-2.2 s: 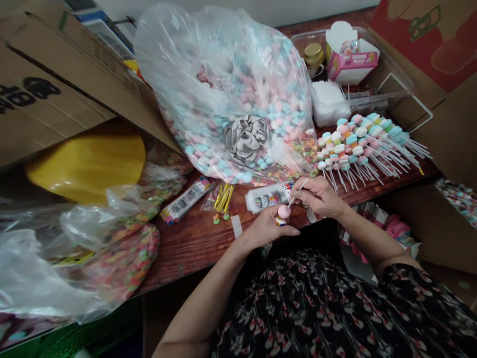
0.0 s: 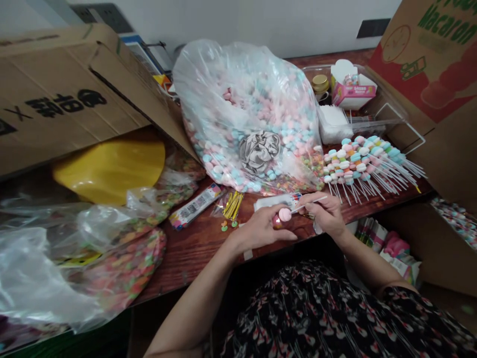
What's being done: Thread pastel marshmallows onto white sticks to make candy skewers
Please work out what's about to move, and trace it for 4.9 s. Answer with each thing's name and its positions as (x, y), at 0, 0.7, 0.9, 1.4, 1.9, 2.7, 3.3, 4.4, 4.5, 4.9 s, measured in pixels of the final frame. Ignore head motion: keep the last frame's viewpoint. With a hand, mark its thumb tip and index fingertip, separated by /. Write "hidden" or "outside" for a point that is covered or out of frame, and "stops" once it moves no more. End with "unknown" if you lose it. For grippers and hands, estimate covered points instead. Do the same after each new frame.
marshmallow skewer with pink end: (285, 214) (290, 216) (288, 222) (286, 215) (286, 224) (287, 230) (282, 226) (275, 210) (274, 213) (271, 213)
clear printed candy wrapper: (278, 222) (277, 220) (279, 226) (278, 224) (276, 230) (279, 244) (276, 239) (278, 217) (279, 221) (274, 215)
left hand: (289, 233)/(289, 217) (294, 234)/(289, 227) (298, 240)/(291, 232) (295, 244)/(293, 223) (296, 244)/(296, 220) (304, 248)/(289, 241) (292, 216)/(288, 228) (269, 210)/(275, 204) (271, 215)/(275, 214) (275, 216)/(279, 215)
right hand: (306, 205)/(301, 206) (313, 214)/(306, 213) (306, 217)/(298, 218) (296, 206)/(293, 209) (295, 213)/(295, 219) (290, 216)/(291, 221) (282, 206)/(282, 208) (276, 209)/(275, 214) (275, 209)/(275, 214) (271, 211)/(266, 212)

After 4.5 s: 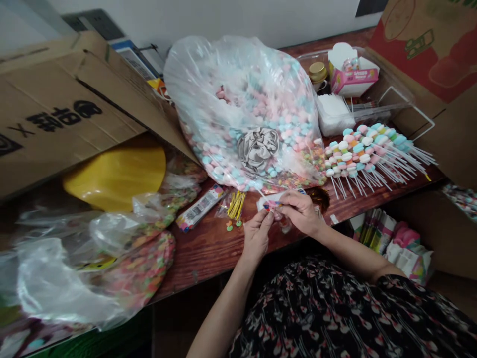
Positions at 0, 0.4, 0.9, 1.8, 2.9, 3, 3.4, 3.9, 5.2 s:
marshmallow skewer with pink end: (276, 211) (272, 211) (270, 232) (272, 240) (289, 208) (288, 206) (292, 204) (284, 202) (281, 231)
clear printed candy wrapper: (281, 219) (275, 213) (270, 242) (272, 241) (286, 218) (284, 215) (286, 214) (280, 214) (274, 238)
gold twist tie: hidden hidden hidden hidden hidden hidden (300, 194) (288, 193) (284, 212)
left hand: (272, 213)/(277, 211) (277, 214)/(281, 212) (276, 216)/(275, 226) (281, 242)/(281, 245) (294, 208)/(293, 205) (294, 203)/(294, 202) (297, 203)/(296, 202) (287, 199)/(288, 200) (291, 225)/(289, 229)
right hand: (276, 207)/(276, 212) (272, 209)/(267, 210) (283, 211)/(268, 208) (285, 234)/(286, 236) (301, 199)/(297, 203) (299, 198)/(296, 201) (299, 201)/(301, 203) (296, 198)/(286, 199) (292, 224)/(296, 225)

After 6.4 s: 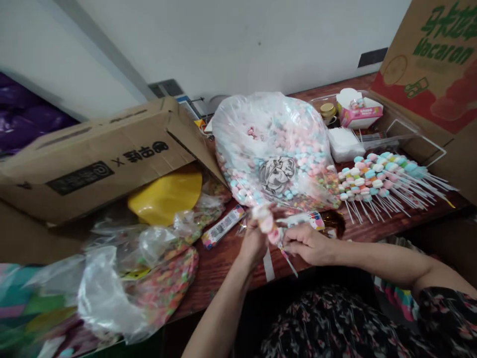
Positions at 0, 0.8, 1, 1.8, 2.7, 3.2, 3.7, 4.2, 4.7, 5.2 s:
marshmallow skewer with white end: hidden hidden hidden hidden (342, 198) (332, 217) (327, 207) (294, 199) (293, 198) (332, 218)
clear printed candy wrapper: hidden hidden hidden hidden (302, 220) (297, 222) (304, 223) (298, 220) (300, 219) (291, 223)
spare clear printed candy wrapper: hidden hidden hidden hidden hidden hidden (309, 228) (309, 240) stops
right hand: (288, 234)/(291, 242) (323, 249)/(321, 252) (333, 235)/(327, 238) (400, 176)/(402, 175) (385, 213)/(381, 213) (369, 222)/(362, 222) (351, 226)/(346, 231) (319, 218)/(312, 214) (314, 214)/(311, 217) (366, 222)/(361, 221)

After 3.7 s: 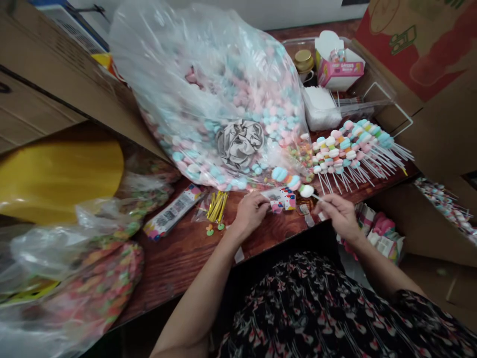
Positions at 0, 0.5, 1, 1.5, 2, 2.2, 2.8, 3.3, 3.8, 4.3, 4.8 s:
marshmallow skewer with white end: (297, 185) (259, 179) (258, 177) (303, 198) (308, 198) (308, 202) (306, 205) (303, 205) (302, 212) (302, 213) (289, 219)
clear printed candy wrapper: (273, 202) (266, 202) (267, 201) (257, 205) (267, 204) (269, 207) (268, 208) (273, 208) (279, 215) (284, 222) (272, 228)
spare clear printed candy wrapper: (279, 207) (279, 220) stops
left hand: (266, 205)/(269, 209) (271, 203)/(264, 213) (273, 209)/(275, 212) (267, 210)/(263, 213) (273, 209)/(270, 213) (271, 211)/(271, 212) (271, 214)/(268, 218) (275, 217)/(276, 218) (283, 221)/(285, 204) (298, 246)/(289, 202) (288, 241)/(284, 233)
right hand: (322, 203)/(317, 209) (288, 199)/(281, 194) (284, 194)/(281, 197) (337, 199)/(333, 198) (346, 200)/(337, 198) (344, 199)/(336, 200) (347, 204)/(335, 201) (347, 204)/(335, 203) (347, 205)/(334, 205) (333, 198)/(328, 202) (326, 205)/(317, 208)

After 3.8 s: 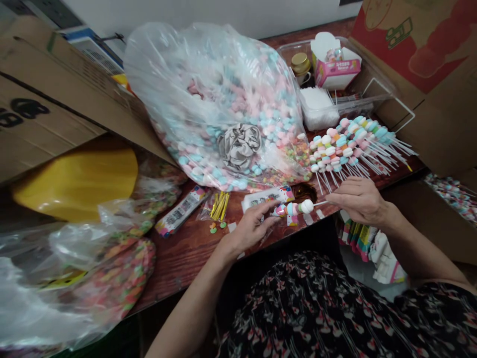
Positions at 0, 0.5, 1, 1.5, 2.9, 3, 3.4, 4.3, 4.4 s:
marshmallow skewer with white end: (295, 209) (296, 211) (284, 217) (279, 219) (278, 213) (277, 215) (277, 220) (274, 221) (275, 224)
clear printed candy wrapper: (274, 213) (279, 220) (269, 225) (272, 226) (262, 223) (262, 225) (261, 225) (266, 226) (266, 227)
left hand: (278, 218)/(281, 203) (291, 242)/(285, 201) (284, 238)/(282, 231) (287, 238)/(281, 228) (267, 234)/(270, 223) (273, 236)/(273, 228) (275, 236)/(273, 230) (280, 239)/(271, 233) (278, 238)/(270, 233)
right hand: (339, 202)/(325, 202) (327, 196)/(322, 199) (319, 203)/(311, 206) (307, 202)/(304, 207) (306, 199)/(302, 204) (306, 202)/(301, 206) (315, 207)/(307, 214) (305, 207)/(301, 213) (306, 208)/(305, 216)

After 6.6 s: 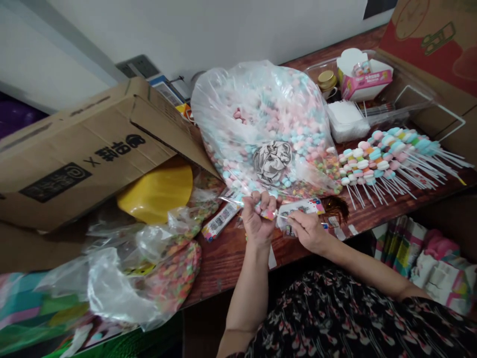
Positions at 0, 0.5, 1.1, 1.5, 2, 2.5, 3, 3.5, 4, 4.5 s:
marshmallow skewer with white end: (265, 210) (260, 208) (272, 212) (282, 212) (292, 212) (300, 212) (310, 211) (311, 212) (311, 212) (308, 209)
clear printed candy wrapper: (247, 202) (250, 203) (272, 210) (283, 208) (294, 206) (304, 204) (313, 202) (314, 203) (315, 204) (312, 202)
gold twist tie: hidden hidden hidden hidden hidden hidden hidden (328, 215) (306, 222) (304, 221)
left hand: (245, 195)/(255, 207) (261, 203)/(266, 210) (290, 215)/(283, 229) unknown
right hand: (290, 220)/(291, 230) (283, 220)/(286, 233) (300, 218)/(288, 210) (305, 232)/(304, 232) (310, 240)/(321, 237) (328, 207)/(329, 210) (333, 220)/(333, 223) (333, 218)/(329, 213) (312, 227)/(302, 227) (313, 227)/(299, 219)

